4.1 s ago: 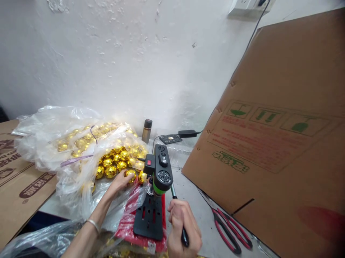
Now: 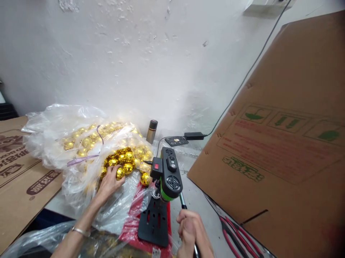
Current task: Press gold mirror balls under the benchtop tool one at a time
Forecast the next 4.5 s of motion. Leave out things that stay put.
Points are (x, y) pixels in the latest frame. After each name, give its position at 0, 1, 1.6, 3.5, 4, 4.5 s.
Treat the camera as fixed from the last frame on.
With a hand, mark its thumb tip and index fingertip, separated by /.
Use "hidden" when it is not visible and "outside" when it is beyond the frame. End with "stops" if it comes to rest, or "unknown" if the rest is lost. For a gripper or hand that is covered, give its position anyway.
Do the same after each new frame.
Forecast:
gold mirror ball: (118, 173) (156, 213) (157, 212) (158, 210) (158, 211) (157, 213)
drill press lever with black grip: hidden (198, 230) (198, 232) hidden (185, 235) (190, 234)
left hand: (123, 177)/(123, 168) (154, 223)/(152, 204) (154, 223)/(153, 205) (158, 222)/(158, 207) stops

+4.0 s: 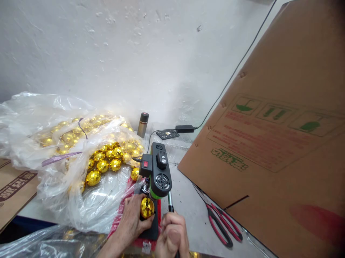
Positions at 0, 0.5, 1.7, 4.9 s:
gold mirror ball: (93, 178) (93, 178) (118, 197) (148, 207)
drill press lever with black grip: (174, 229) (178, 231) (187, 224) (166, 219)
left hand: (149, 216)/(147, 200) (149, 214)/(147, 198) (119, 185)/(121, 190) (150, 215)/(148, 203)
right hand: (171, 230)/(159, 239) (175, 218)/(163, 232) (180, 204)/(173, 226) (167, 232)/(156, 236)

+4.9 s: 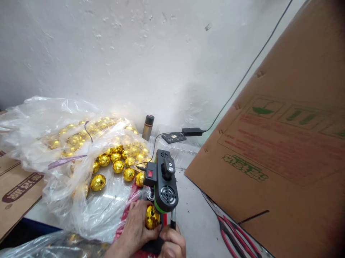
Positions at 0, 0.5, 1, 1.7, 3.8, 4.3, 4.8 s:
gold mirror ball: (153, 216) (148, 247) hidden hidden hidden hidden hidden
gold mirror ball: (98, 183) (98, 183) (102, 183) (148, 216) (152, 216) stops
drill press lever with black grip: (173, 232) (179, 237) (187, 245) (199, 251) hidden hidden (183, 234)
left hand: (154, 223)/(152, 210) (140, 246)/(145, 224) (111, 176)/(107, 178) (148, 212)/(144, 199) (150, 227)/(153, 209) stops

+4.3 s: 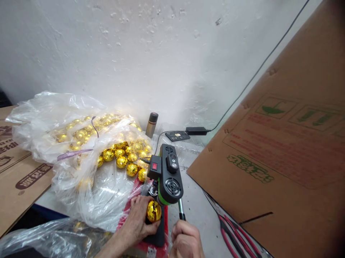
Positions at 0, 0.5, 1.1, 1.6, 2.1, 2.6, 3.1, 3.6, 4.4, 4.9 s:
gold mirror ball: (154, 211) (154, 210) (154, 210) (145, 234) hidden hidden hidden hidden hidden hidden
gold mirror ball: (132, 170) (132, 170) (132, 170) (132, 170) (134, 168) (133, 185) (148, 207) (151, 209) stops
drill press lever with black grip: hidden (183, 228) (177, 229) (193, 235) (195, 238) (198, 242) (199, 240) (198, 242) (185, 234) (180, 232)
left hand: (152, 221)/(155, 203) (153, 221)/(155, 203) (154, 221)/(155, 203) (143, 244)/(144, 216) (136, 172)/(137, 162) (134, 177)/(135, 177) (152, 212)/(149, 197) (153, 215)/(153, 200) (153, 219)/(154, 204) (153, 219)/(154, 204)

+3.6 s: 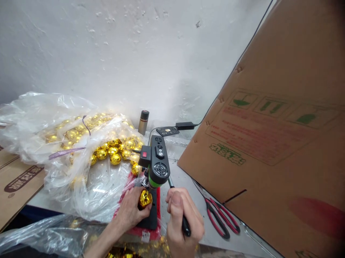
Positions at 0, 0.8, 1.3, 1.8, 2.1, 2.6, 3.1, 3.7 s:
gold mirror ball: (145, 199) (146, 199) (147, 199) (146, 199) (147, 199) (133, 224) hidden hidden
gold mirror ball: (115, 159) (115, 159) (115, 159) (115, 159) (115, 159) (115, 159) (116, 161) (141, 197)
drill press lever with black grip: (180, 211) (172, 210) (168, 210) (165, 210) (165, 210) (178, 208) (174, 209) (182, 207)
left hand: (147, 204)/(147, 192) (148, 208)/(148, 195) (148, 208)/(148, 195) (147, 207)/(148, 197) (147, 207)/(148, 196) (137, 229)/(134, 200) (120, 165)/(122, 156) (146, 203)/(142, 188)
right hand: (173, 194)/(167, 211) (172, 211)/(159, 225) unknown

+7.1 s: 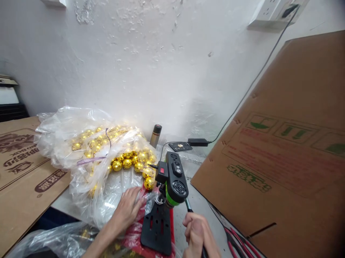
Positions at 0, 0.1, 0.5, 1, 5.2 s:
gold mirror ball: (149, 183) (148, 184) (142, 185) (155, 216) hidden
gold mirror ball: (127, 163) (127, 163) (127, 163) (127, 163) (133, 182)
drill press lever with black grip: hidden (195, 231) (197, 238) (205, 231) (202, 225)
left hand: (142, 204)/(144, 191) (146, 193)/(148, 182) (145, 184)/(146, 183) (156, 221)/(153, 205) (133, 178)/(132, 177)

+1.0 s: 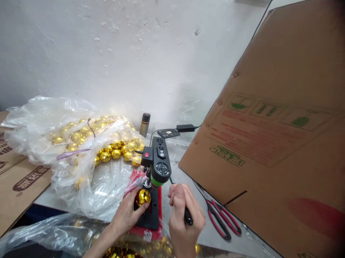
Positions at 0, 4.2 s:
gold mirror ball: (116, 153) (120, 171)
left hand: (145, 202)/(143, 190) (121, 166)/(121, 166)

